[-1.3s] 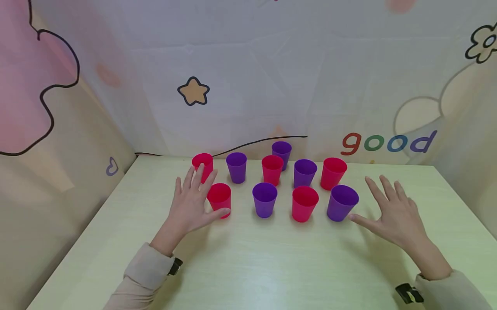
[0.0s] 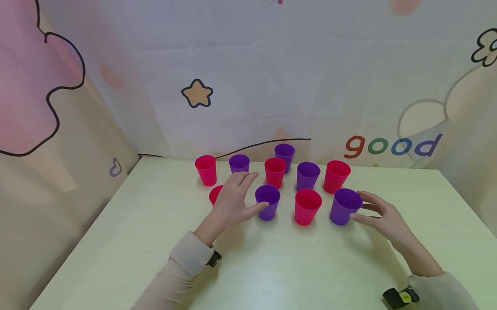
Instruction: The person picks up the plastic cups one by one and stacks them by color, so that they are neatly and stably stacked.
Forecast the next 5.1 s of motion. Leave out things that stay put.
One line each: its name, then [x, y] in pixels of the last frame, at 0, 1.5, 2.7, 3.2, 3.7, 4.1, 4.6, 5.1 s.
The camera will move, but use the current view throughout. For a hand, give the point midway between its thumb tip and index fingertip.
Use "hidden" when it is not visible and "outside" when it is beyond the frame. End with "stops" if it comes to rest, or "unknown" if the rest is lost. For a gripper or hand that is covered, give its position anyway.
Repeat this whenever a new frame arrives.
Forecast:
purple plastic cup: [267, 202] [270, 203] [270, 189] [276, 184] [288, 180] [302, 179] [323, 180] [339, 183]
left hand: [264, 186] [270, 193] [273, 183] [278, 178] [287, 172] [299, 169] [321, 171] [336, 176]

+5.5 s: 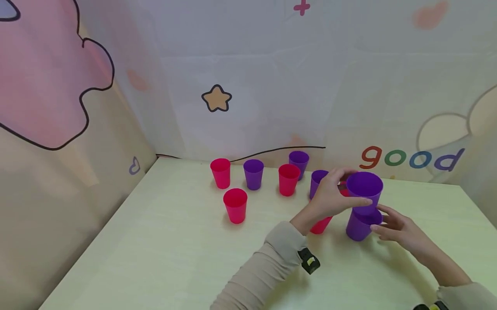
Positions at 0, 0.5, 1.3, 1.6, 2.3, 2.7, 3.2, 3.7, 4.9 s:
purple plastic cup: [363, 193] [369, 202] [370, 213] stops
left hand: [359, 184] [364, 194] [363, 204] [361, 205] [351, 192] [329, 183] [317, 178] [317, 172] [319, 174]

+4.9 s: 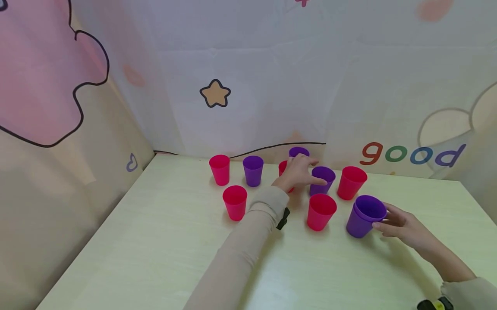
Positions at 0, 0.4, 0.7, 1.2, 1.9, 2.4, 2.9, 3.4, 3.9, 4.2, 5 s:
purple plastic cup: [322, 180] [323, 180] [324, 181] [329, 181] [330, 179] [327, 174] [328, 170] [333, 171] [336, 172] [340, 175] [355, 181]
left hand: [320, 171] [321, 174] [322, 175] [327, 175] [329, 171] [326, 164] [326, 161] [330, 162] [333, 164] [336, 166] [351, 173]

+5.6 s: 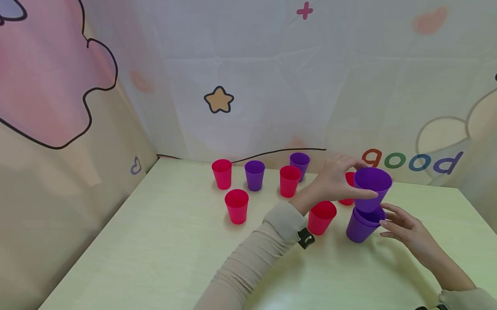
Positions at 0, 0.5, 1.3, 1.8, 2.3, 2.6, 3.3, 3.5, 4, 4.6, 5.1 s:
purple plastic cup: [371, 188] [375, 194] [371, 202] [371, 208] stops
left hand: [366, 180] [369, 183] [366, 195] [366, 201] [366, 204] [367, 206] [354, 195] [347, 195] [324, 192] [299, 188] [273, 179]

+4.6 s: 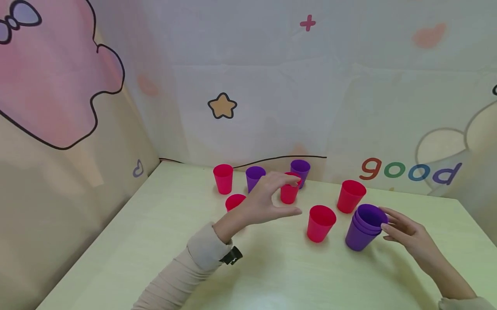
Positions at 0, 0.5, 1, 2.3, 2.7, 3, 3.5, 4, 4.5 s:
left hand: [299, 193] [273, 184] [259, 175] [257, 169] [257, 172] stops

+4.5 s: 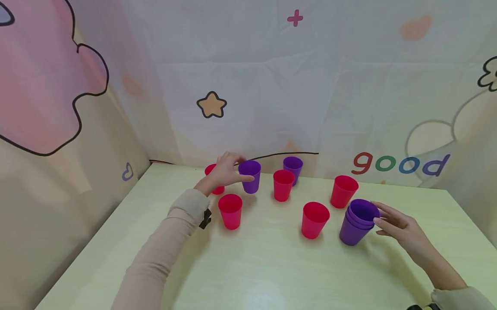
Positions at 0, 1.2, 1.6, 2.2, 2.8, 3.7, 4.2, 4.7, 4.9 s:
purple plastic cup: [250, 177] [259, 175] [263, 176] [279, 179] [301, 179] [332, 178] [345, 181] [358, 185] [361, 186]
left hand: [253, 170] [261, 168] [264, 168] [279, 170] [298, 171] [327, 171] [340, 172] [352, 176] [355, 177]

